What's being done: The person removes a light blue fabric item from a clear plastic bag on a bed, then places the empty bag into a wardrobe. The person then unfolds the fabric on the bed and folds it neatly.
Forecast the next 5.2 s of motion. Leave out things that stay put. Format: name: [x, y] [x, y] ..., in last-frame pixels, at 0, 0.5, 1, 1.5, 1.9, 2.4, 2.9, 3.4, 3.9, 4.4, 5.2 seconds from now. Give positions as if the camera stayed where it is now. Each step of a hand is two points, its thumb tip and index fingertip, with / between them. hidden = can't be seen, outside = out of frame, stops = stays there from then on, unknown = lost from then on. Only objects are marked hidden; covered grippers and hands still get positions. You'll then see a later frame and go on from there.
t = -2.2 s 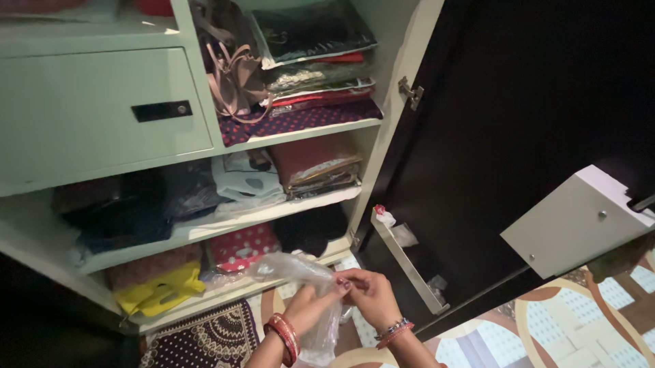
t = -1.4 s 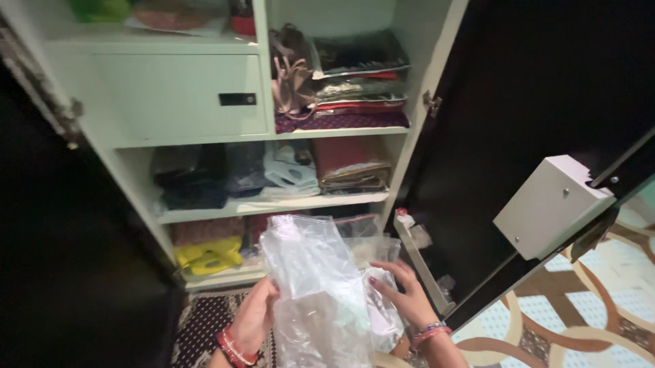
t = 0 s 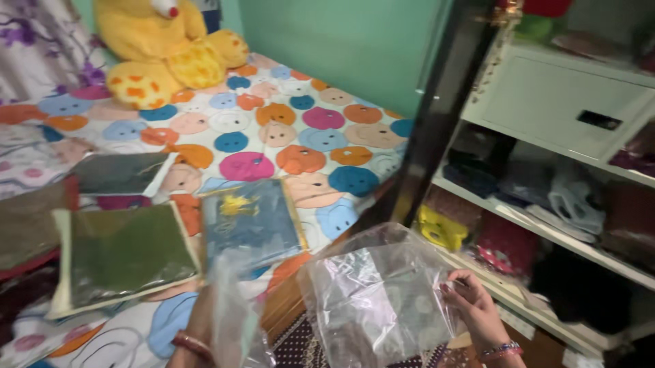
clear plastic bag: [237, 312] [185, 308] [168, 198] [206, 202] [181, 210] [131, 185] [104, 192] [133, 237] [111, 180] stops
clear plastic bag: [379, 296] [298, 263] [219, 220] [254, 233] [245, 231] [259, 200] [267, 198] [274, 206] [244, 212] [249, 212] [237, 185]
left hand: [246, 287]/[240, 277] [179, 290]/[188, 283] [216, 225]/[216, 226] [216, 213]/[222, 226] [161, 209]/[170, 211] [105, 191]/[112, 190] [104, 176]/[116, 178] [130, 218]/[129, 221] [194, 180]/[193, 174] [200, 175]/[205, 186] [206, 156]/[206, 139]
right hand: [448, 294]/[450, 279] [334, 276]/[323, 260] [210, 242]/[225, 221] [271, 227]/[269, 229] [278, 218]/[276, 222] [294, 208]/[291, 210] [295, 213]/[297, 216] [296, 220]/[304, 231] [296, 224]/[298, 225] [305, 220]/[297, 219] [293, 199]/[290, 196]

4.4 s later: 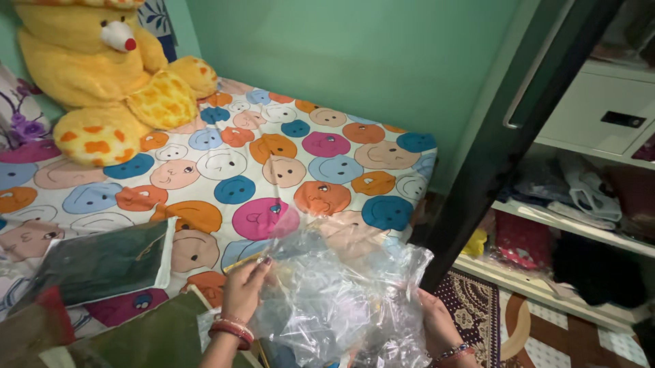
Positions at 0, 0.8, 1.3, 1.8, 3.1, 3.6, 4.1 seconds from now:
clear plastic bag: [343, 296] [347, 275] [357, 265] [353, 256] [331, 273] [322, 265] [310, 282]
left hand: [267, 263]/[272, 274] [316, 253]/[313, 230] [342, 269]/[336, 264] [289, 259]/[285, 252] [306, 255]/[315, 267] [224, 262]/[239, 262] [231, 269]/[246, 269]
right hand: [413, 291]/[398, 290] [408, 273]/[396, 268] [415, 254]/[407, 251] [428, 255]/[425, 246] [329, 313]/[347, 255] [441, 274]/[433, 262] [421, 268]/[415, 254]

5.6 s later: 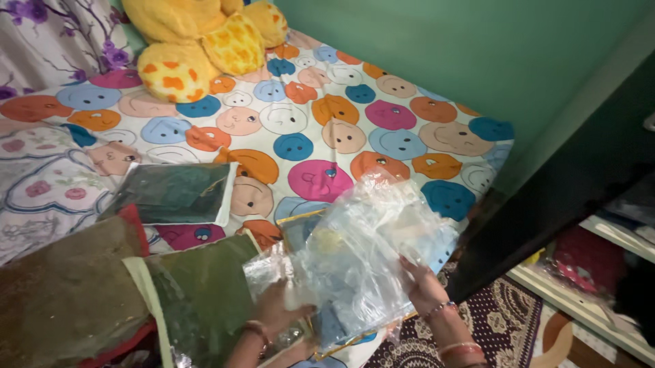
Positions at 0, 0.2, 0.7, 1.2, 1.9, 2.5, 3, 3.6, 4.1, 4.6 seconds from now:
clear plastic bag: [271, 281] [273, 290] [267, 272] [244, 278] [286, 216] [282, 221] [306, 239] [300, 266] [306, 255] [257, 245]
clear plastic bag: [374, 250] [362, 251] [350, 261] [350, 261] [354, 269] stops
left hand: [309, 308]/[287, 282] [307, 303]/[292, 294] [256, 290]/[258, 294] [221, 258]/[219, 261] [296, 280]/[301, 274] [295, 226]/[308, 230] [256, 214]/[264, 216] [225, 210]/[235, 216] [224, 218]/[220, 211] [159, 216]/[215, 189]
right hand: [404, 260]/[404, 252] [389, 260]/[386, 257] [382, 276]/[389, 279] [391, 272]/[418, 270] [343, 228]/[343, 223] [306, 255]/[313, 225] [402, 225]/[395, 223] [413, 238]/[408, 238] [425, 242]/[419, 226] [375, 301]/[372, 294]

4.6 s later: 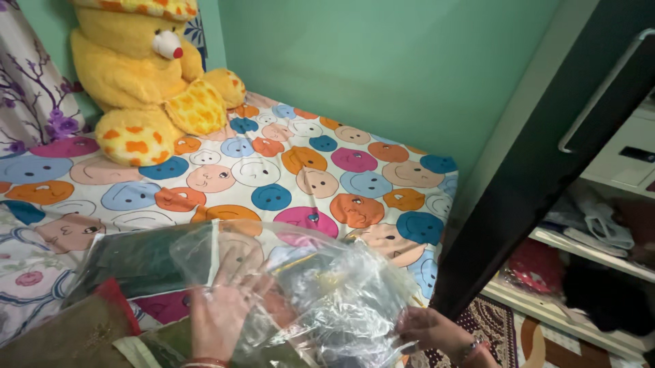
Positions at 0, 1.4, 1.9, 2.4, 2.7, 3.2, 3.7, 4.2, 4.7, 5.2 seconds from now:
clear plastic bag: [297, 296] [322, 295] [325, 298] [308, 284] [294, 271] [348, 264] [354, 299] [353, 293] [356, 294] [339, 289]
left hand: [194, 283]/[240, 248] [258, 270]/[275, 276] [264, 271]/[281, 277] [240, 263]/[258, 272] [216, 246]/[236, 242] [283, 288]/[289, 278] [314, 317]/[301, 304] [316, 334]/[303, 304] [316, 341]/[302, 311] [292, 302]/[266, 270]
right hand: [402, 334]/[396, 329] [403, 243]/[393, 247] [396, 247]/[393, 243] [433, 232]/[410, 238] [373, 309]/[366, 304] [414, 271]/[407, 272] [409, 287]/[405, 288] [408, 290]/[404, 292] [409, 284]/[405, 284] [413, 266]/[411, 270]

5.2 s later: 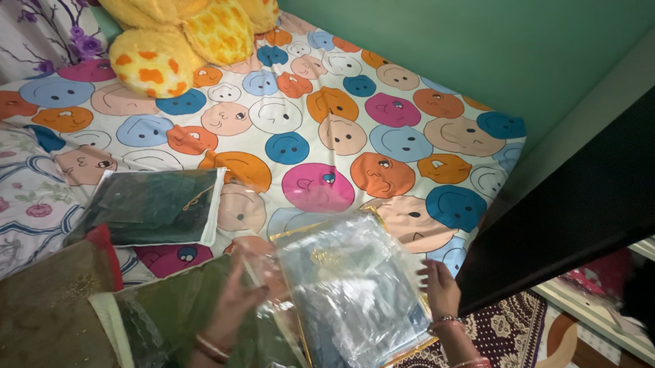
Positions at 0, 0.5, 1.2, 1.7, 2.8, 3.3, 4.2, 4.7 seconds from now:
clear plastic bag: [327, 281] [285, 295] [352, 280] [354, 278] [350, 287] [344, 286] [260, 274] [276, 252]
clear plastic bag: [358, 286] [361, 275] [438, 192] [419, 201] [417, 196] [417, 196] [417, 196] [425, 194]
left hand: [266, 292]/[245, 249] [236, 292]/[211, 272] [312, 310]/[295, 271] [323, 306]/[301, 272] [348, 315]/[320, 257] [303, 308]/[294, 315] [260, 242]/[233, 220] [339, 213]/[324, 199]
right hand: [426, 268]/[423, 270] [378, 300]/[387, 311] [475, 221]/[463, 222] [435, 229]/[448, 228] [388, 270]/[397, 247] [414, 288]/[421, 281] [442, 273]/[442, 266] [437, 217]/[440, 220]

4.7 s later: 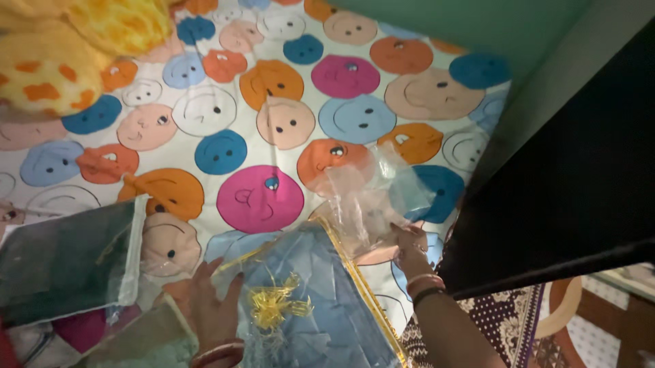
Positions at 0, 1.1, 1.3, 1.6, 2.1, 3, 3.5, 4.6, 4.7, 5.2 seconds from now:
clear plastic bag: [184, 327] [171, 345] [171, 345] [171, 345] [171, 345] hidden hidden hidden hidden hidden
clear plastic bag: [374, 199] [385, 205] [390, 242] outside outside outside outside outside outside outside
left hand: [241, 278]/[218, 262] [293, 288]/[295, 276] [303, 295]/[330, 288] [313, 354]/[370, 333] outside outside outside outside outside outside
right hand: [392, 225]/[398, 224] [390, 255]/[396, 233] [401, 300]/[411, 265] outside outside outside outside outside outside outside

